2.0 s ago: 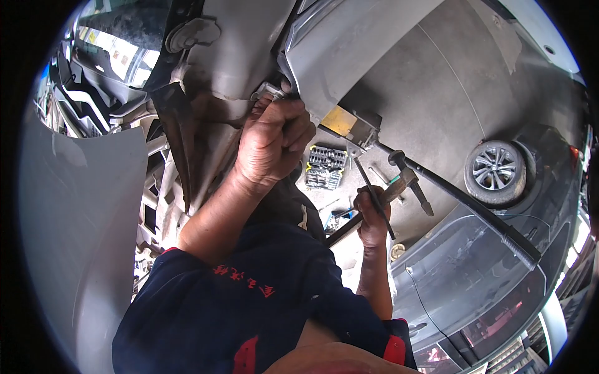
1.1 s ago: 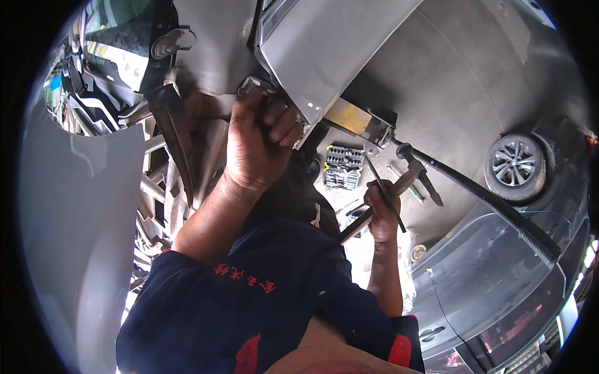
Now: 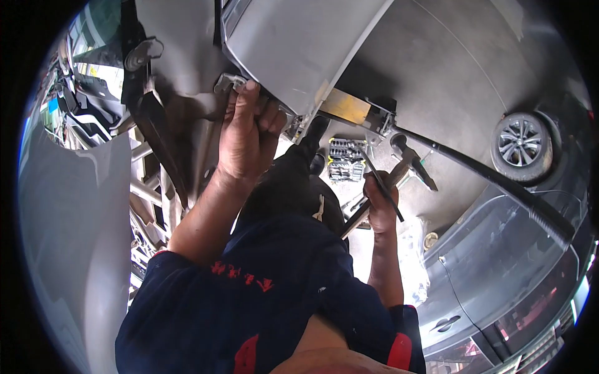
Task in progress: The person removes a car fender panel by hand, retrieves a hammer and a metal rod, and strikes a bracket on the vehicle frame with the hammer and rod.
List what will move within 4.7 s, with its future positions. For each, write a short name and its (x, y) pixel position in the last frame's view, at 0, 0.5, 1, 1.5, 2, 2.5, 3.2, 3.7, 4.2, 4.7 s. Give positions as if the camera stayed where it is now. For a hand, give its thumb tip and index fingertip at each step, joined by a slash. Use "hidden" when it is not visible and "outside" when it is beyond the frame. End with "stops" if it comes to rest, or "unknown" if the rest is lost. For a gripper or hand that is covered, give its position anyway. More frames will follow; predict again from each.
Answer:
wooden-handled hammer: (396, 176) (385, 242) (370, 315) (348, 326) (334, 348) (321, 351) (293, 348) (282, 346) (284, 363) (295, 362)
thin dark metal rod: (383, 185) (374, 252) (354, 320) (338, 339) (329, 348) (324, 354) (319, 366) (299, 370) (285, 368) (299, 366)
left hand: (251, 83)/(249, 100) (289, 179)/(293, 181) (359, 324)/(355, 326) (358, 323)/(350, 322) (340, 352)/(332, 349) (327, 355)/(322, 355) (319, 367)/(317, 366) (298, 371)/(297, 369) (284, 369)/(285, 368) (300, 368)/(300, 366)
right hand: (368, 178)/(367, 179) (363, 243)/(363, 241) (360, 319)/(365, 317) (339, 329)/(344, 326) (325, 347)/(328, 345) (314, 351)/(315, 349) (289, 326)/(289, 323) (282, 347)/(284, 345) (284, 363)/(286, 363) (296, 362)/(298, 362)

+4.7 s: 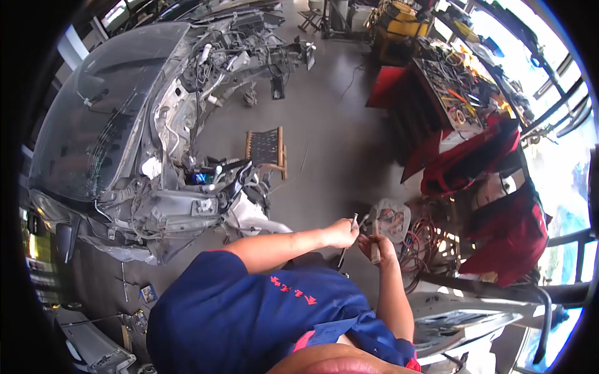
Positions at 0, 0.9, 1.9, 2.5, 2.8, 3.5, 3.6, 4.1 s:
wooden-handled hammer: (375, 241) (421, 188) hidden hidden hidden (356, 18) (354, 18) (368, 24)
thin dark metal rod: (347, 242) (380, 84) hidden hidden hidden hidden hidden hidden
left hand: (356, 229)/(354, 232) (385, 82)/(388, 86) (420, 64)/(422, 64) (315, 30)/(314, 29) (313, 29)/(312, 29) (311, 24)/(311, 27) (307, 20)/(306, 23) (326, 12)/(326, 14)
right hand: (372, 235)/(364, 235) (417, 188)/(418, 192) (412, 120)/(412, 124) (370, 47)/(370, 50) (370, 44)/(371, 46) (357, 20)/(357, 19) (354, 19)/(355, 19) (367, 24)/(368, 25)

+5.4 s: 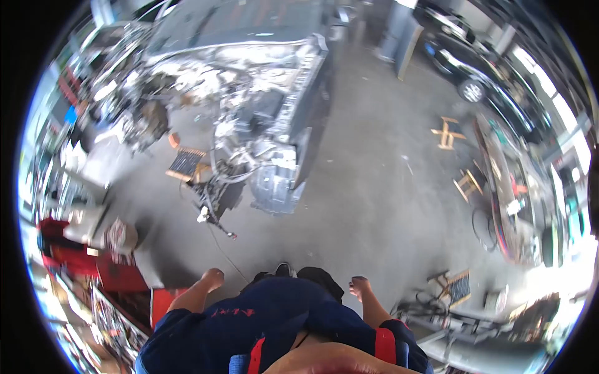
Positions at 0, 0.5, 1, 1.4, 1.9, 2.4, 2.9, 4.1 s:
left hand: (219, 280)/(220, 280) (233, 339)/(233, 341) (167, 313)/(170, 314) (134, 278)/(137, 278) (117, 254)/(120, 256) (81, 198)/(83, 199) (83, 164)/(85, 166) (82, 141)/(82, 143)
right hand: (352, 280)/(352, 281) (298, 239)/(297, 239) (175, 244)/(176, 242) (184, 216)/(186, 217) (108, 164)/(110, 165) (89, 137)/(89, 137) (95, 136)/(99, 135) (94, 103)/(94, 104)

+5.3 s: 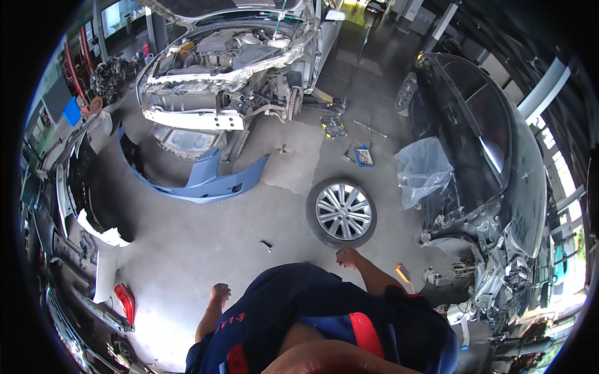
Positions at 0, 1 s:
left hand: (230, 287)/(230, 286) (178, 242)/(181, 242)
right hand: (337, 257)/(335, 258) (375, 169)/(375, 167)

